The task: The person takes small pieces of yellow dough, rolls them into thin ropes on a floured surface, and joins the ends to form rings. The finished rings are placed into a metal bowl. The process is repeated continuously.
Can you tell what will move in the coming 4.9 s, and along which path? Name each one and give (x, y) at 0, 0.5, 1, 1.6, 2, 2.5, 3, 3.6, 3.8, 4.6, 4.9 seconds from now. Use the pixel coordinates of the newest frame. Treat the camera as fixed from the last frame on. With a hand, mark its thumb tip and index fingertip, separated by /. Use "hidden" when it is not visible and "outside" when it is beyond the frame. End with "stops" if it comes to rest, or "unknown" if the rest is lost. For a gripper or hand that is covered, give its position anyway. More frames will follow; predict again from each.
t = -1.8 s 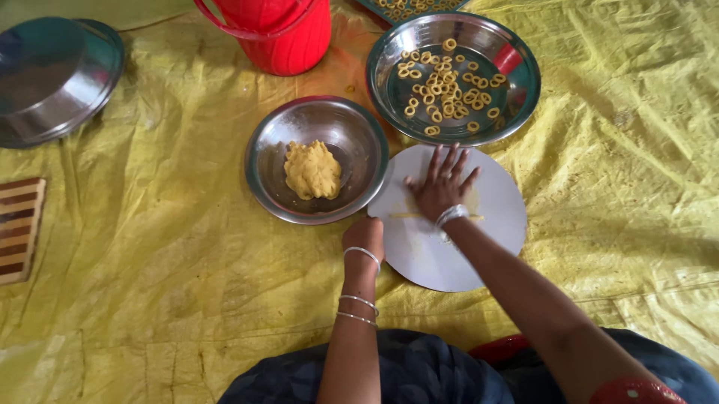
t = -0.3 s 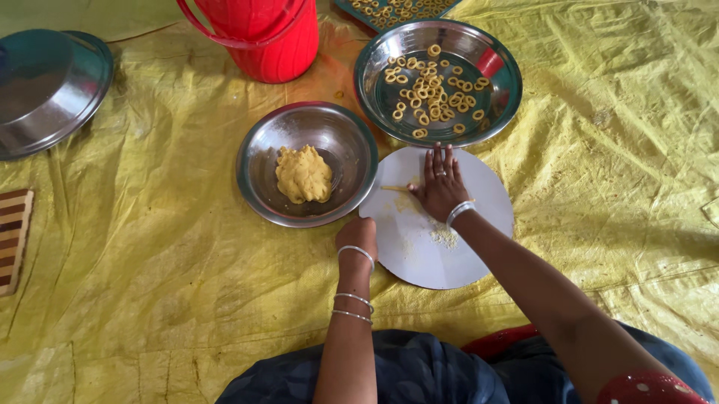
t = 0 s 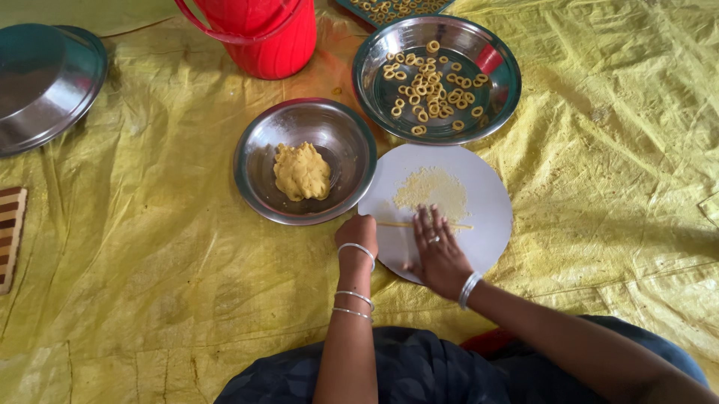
thin yellow dough rope: (421, 226) (422, 209) (419, 194) (415, 218) (423, 191) (419, 192) (424, 198) (426, 199) (430, 202) (431, 211) (431, 216)
left hand: (363, 231)/(367, 231) (365, 236)/(368, 231) (362, 239)/(367, 232) (363, 233)/(367, 231) (364, 237)/(366, 234) (437, 224)/(439, 227) (435, 227)/(440, 226) (429, 211)/(429, 203) (434, 213)/(434, 203) (433, 217)/(433, 217) (434, 226)/(418, 203)
right hand: (402, 265)/(417, 214) (394, 227)/(411, 185) (422, 171)/(444, 136) (418, 213)/(435, 174) (456, 172)/(460, 161) (476, 217)/(476, 215) (471, 209)/(476, 210) (459, 221)/(454, 215) (456, 220)/(451, 210) (451, 225)/(455, 216) (446, 226)/(451, 221)

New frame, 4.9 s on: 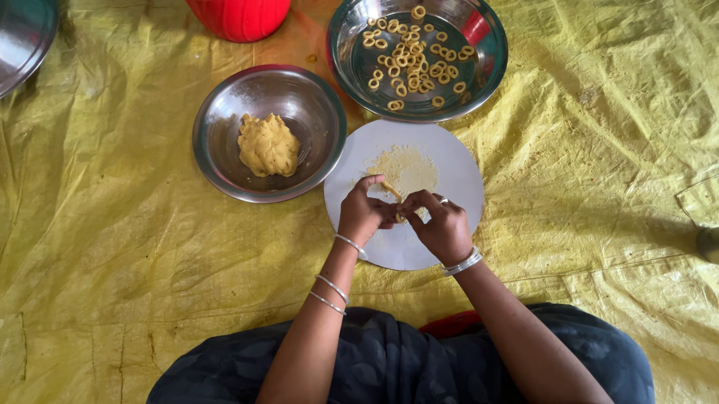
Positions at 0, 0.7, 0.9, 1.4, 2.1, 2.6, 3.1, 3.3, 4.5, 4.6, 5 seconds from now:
thin yellow dough rope: (395, 195) (391, 198) (393, 198) (395, 197) (397, 198) (407, 207) (408, 200) (409, 199) (411, 196) (397, 208) hidden
small yellow dough ring: (400, 217) (400, 231) (399, 231) (398, 221) (404, 74) hidden hidden hidden hidden hidden hidden
left hand: (396, 206)/(383, 181) (397, 224)/(385, 193) (396, 222)/(385, 193) (395, 215)/(392, 196) (409, 77)/(403, 65) (401, 221)/(410, 205) (384, 203)/(390, 191) (380, 198)/(387, 188) (463, 192)/(439, 142) (465, 208)/(443, 157) (445, 148)/(420, 106)
right hand: (404, 208)/(409, 203) (405, 223)/(394, 215) (406, 218)/(402, 215) (415, 215)/(412, 210) (416, 216)/(414, 211) (434, 193)/(432, 183) (439, 199)/(439, 194) (443, 196)/(437, 192) (468, 181)/(494, 154) (466, 181)/(492, 155) (475, 178)/(501, 156)

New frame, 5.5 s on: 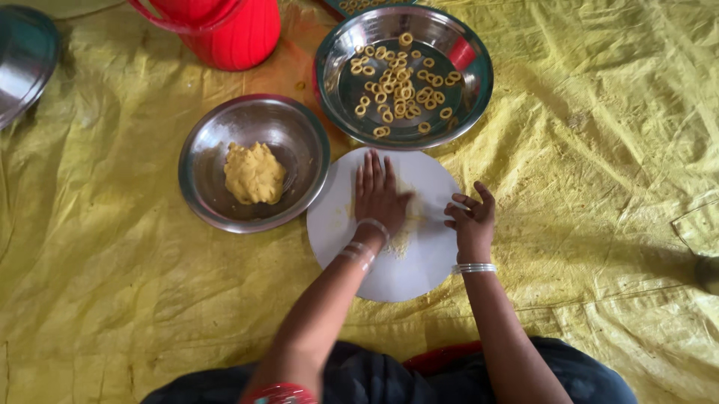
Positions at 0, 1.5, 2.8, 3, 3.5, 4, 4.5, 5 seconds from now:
thin yellow dough rope: hidden (407, 214) (377, 215) (401, 220) (384, 218) (393, 211) (381, 218) (376, 247)
left hand: (412, 192)/(383, 157) (407, 223)/(395, 178) (454, 188)/(430, 143) (419, 174)/(386, 131) (345, 261)/(324, 253) (338, 267)/(312, 221) stops
right hand: (452, 210)/(477, 187) (450, 211)/(475, 188) (464, 204)/(491, 188) (465, 204)/(489, 189) (394, 239)/(409, 200) (360, 229)/(380, 190) (387, 208)/(403, 166) (380, 260)/(395, 215)

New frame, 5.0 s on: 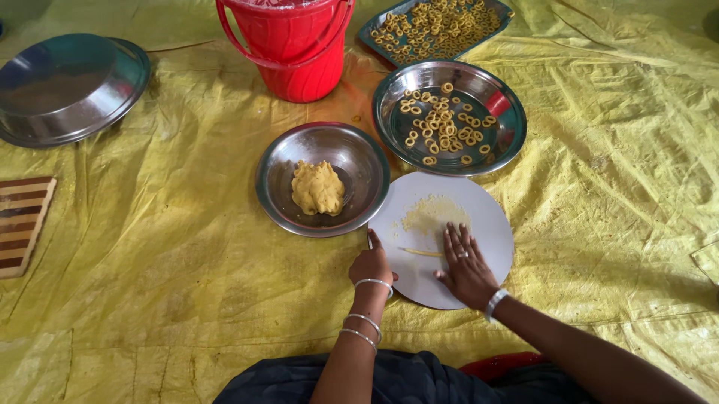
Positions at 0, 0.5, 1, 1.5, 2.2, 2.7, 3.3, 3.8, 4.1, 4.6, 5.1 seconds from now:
thin yellow dough rope: (433, 254) (431, 236) (429, 219) (421, 231) (429, 226) (422, 233) (421, 243) (432, 247) (424, 216) (417, 235) (410, 254)
right hand: (432, 269)/(446, 227) (439, 231)/(459, 198) (432, 214)/(450, 179) (428, 239)/(441, 199) (428, 233)/(439, 192) (423, 259)/(430, 216) (418, 284)/(419, 237) (406, 288)/(408, 239) (415, 229)/(426, 189) (439, 224)/(452, 186) (414, 289)/(422, 241)

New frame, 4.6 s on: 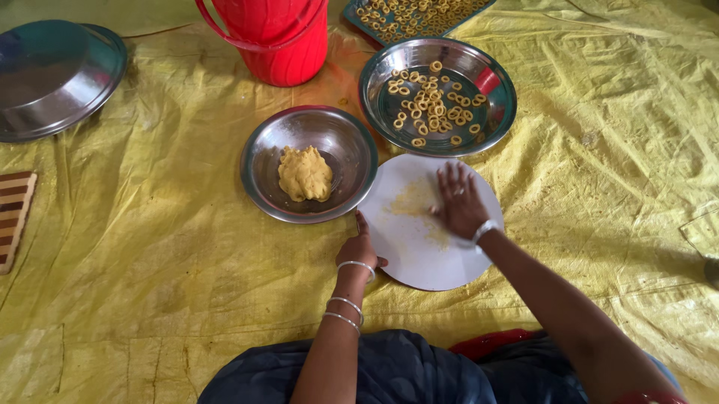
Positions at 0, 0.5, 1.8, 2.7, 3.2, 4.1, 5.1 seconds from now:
thin yellow dough rope: (406, 220) (399, 239) (428, 230) (423, 236) stops
left hand: (383, 264)/(352, 208) (383, 264)/(350, 209) (422, 256)/(425, 259) (419, 234)/(415, 221) (425, 243)/(423, 231) (425, 241)/(417, 234) (424, 248)/(415, 231)
right hand: (428, 208)/(441, 169) (404, 274)/(411, 226) (450, 237)/(449, 235) (452, 237)/(457, 231) (441, 242)/(440, 239) (435, 241)/(436, 236) (433, 248)/(434, 246)

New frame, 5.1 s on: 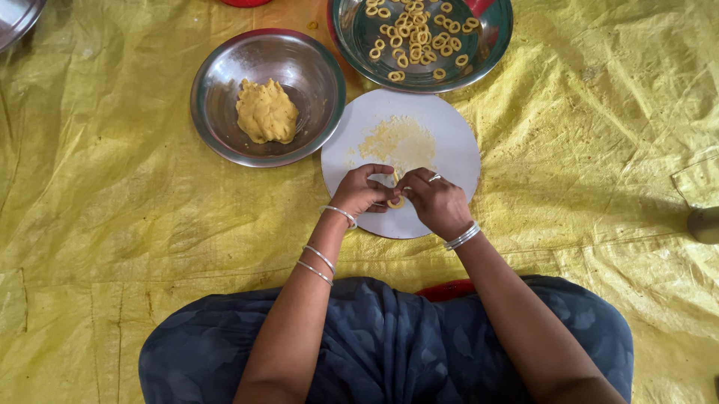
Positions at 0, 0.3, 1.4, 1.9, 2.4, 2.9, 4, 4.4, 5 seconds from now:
thin yellow dough rope: (397, 180) (404, 186) (399, 184) (396, 167) (399, 176) hidden (415, 185) hidden hidden
small yellow dough ring: hidden hidden hidden (401, 185) (402, 195) (402, 209) (420, 53) hidden hidden
left hand: (396, 191)/(390, 172) (389, 185)/(387, 174) (389, 180)/(394, 181) (395, 171)/(398, 178) (400, 184)/(398, 191) (404, 198)/(402, 208) (419, 51)/(419, 50) (307, 110)/(310, 110) (297, 118)/(240, 88)
right hand: (404, 191)/(405, 189) (419, 182)/(417, 177) (417, 179)/(415, 173) (410, 183)/(411, 175) (404, 187)/(405, 179) (406, 197)/(402, 189) (418, 184)/(417, 186) (446, 152)/(447, 143) (438, 166)/(430, 164)

